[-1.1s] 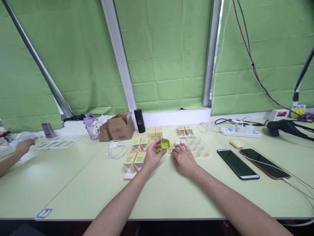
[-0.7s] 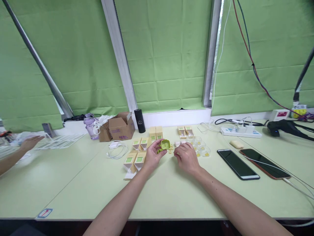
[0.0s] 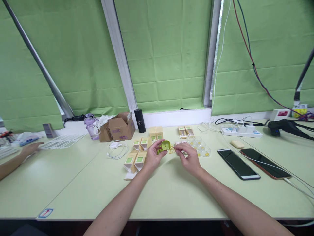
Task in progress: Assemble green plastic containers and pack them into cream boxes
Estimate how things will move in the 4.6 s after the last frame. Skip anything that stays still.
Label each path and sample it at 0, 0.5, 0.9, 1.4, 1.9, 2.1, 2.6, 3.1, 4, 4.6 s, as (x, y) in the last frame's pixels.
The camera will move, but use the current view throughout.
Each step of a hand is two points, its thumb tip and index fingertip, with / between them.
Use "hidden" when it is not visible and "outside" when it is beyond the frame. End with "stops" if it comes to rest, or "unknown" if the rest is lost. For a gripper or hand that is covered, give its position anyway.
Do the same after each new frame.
green plastic container shell: (166, 146) (167, 146) (167, 146) (167, 146) (167, 147) (168, 147) (169, 148) (171, 151) stops
small yellow plastic clip: (175, 149) (175, 147) (179, 146) (183, 143) (180, 143) (179, 144) (177, 146) (174, 150) (173, 152) hidden
left hand: (168, 151)/(165, 140) (168, 152)/(166, 141) (169, 152)/(166, 141) (169, 152)/(166, 142) (169, 152)/(166, 142) (169, 153)/(167, 142) (169, 153)/(167, 142) (172, 157)/(172, 146) stops
right hand: (177, 149)/(173, 150) (178, 145)/(176, 146) (182, 141)/(181, 146) (185, 138)/(185, 145) (182, 141)/(182, 143) (181, 142)/(181, 142) (176, 147)/(178, 145) (177, 151)/(173, 149) (177, 151)/(173, 153) (176, 152)/(173, 155)

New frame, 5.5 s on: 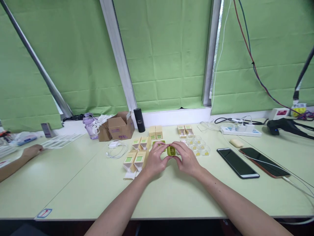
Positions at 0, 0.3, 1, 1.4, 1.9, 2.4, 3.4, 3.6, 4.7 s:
left hand: (171, 156)/(172, 145) (171, 154)/(170, 143) (170, 151)/(170, 153) (170, 150)/(169, 154) (169, 150)/(168, 153) (169, 150)/(168, 153) (169, 150)/(167, 153) (168, 149)/(167, 153) (169, 153)/(169, 144)

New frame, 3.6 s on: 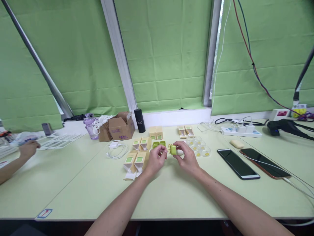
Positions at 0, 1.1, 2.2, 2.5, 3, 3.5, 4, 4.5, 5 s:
left hand: (168, 150)/(167, 154) (169, 153)/(169, 144) stops
right hand: (176, 155)/(173, 146) (176, 154)/(172, 143) (176, 154)/(170, 149) (176, 154)/(169, 150) (176, 154)/(169, 149) (176, 153)/(169, 149) stops

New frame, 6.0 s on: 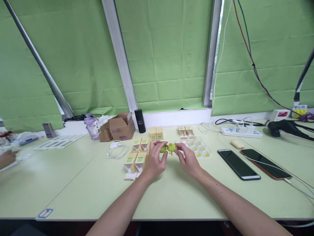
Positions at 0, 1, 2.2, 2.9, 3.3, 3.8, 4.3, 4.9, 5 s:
green plastic container shell: (172, 147) (171, 150) (165, 144) (164, 144) (164, 144) (165, 145) stops
small yellow plastic clip: (171, 153) (170, 151) (161, 145) hidden hidden hidden hidden hidden hidden
left hand: (167, 152)/(169, 143) (171, 154)/(172, 145) (167, 150)/(164, 139) (167, 151)/(162, 140) (167, 152)/(162, 140) (167, 152)/(163, 141) (168, 153)/(164, 141) stops
right hand: (176, 150)/(174, 147) (182, 145)/(177, 147) (182, 154)/(180, 150) (180, 152)/(179, 149) (182, 143)/(180, 146) (182, 145)/(180, 144) (181, 147)/(179, 144) (178, 150)/(177, 145) (177, 150)/(176, 145)

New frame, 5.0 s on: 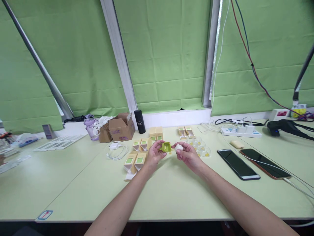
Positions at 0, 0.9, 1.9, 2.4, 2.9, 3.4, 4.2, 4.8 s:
white rounded plastic insert: (179, 149) (176, 148) (174, 149) (174, 150) (174, 150) (174, 149) (173, 151) (172, 152)
left hand: (168, 154)/(164, 143) (169, 154)/(166, 144) (170, 156)/(170, 146) (171, 156)/(169, 146) (172, 156)/(169, 146) (172, 151)/(170, 143) (169, 149)/(173, 148) (172, 151)/(173, 142)
right hand: (176, 151)/(176, 145) (175, 150)/(175, 146) (174, 151)/(174, 148) (174, 150)/(173, 148) (173, 150)/(171, 146) (176, 149)/(172, 146) (174, 155)/(169, 146) (173, 155)/(168, 146)

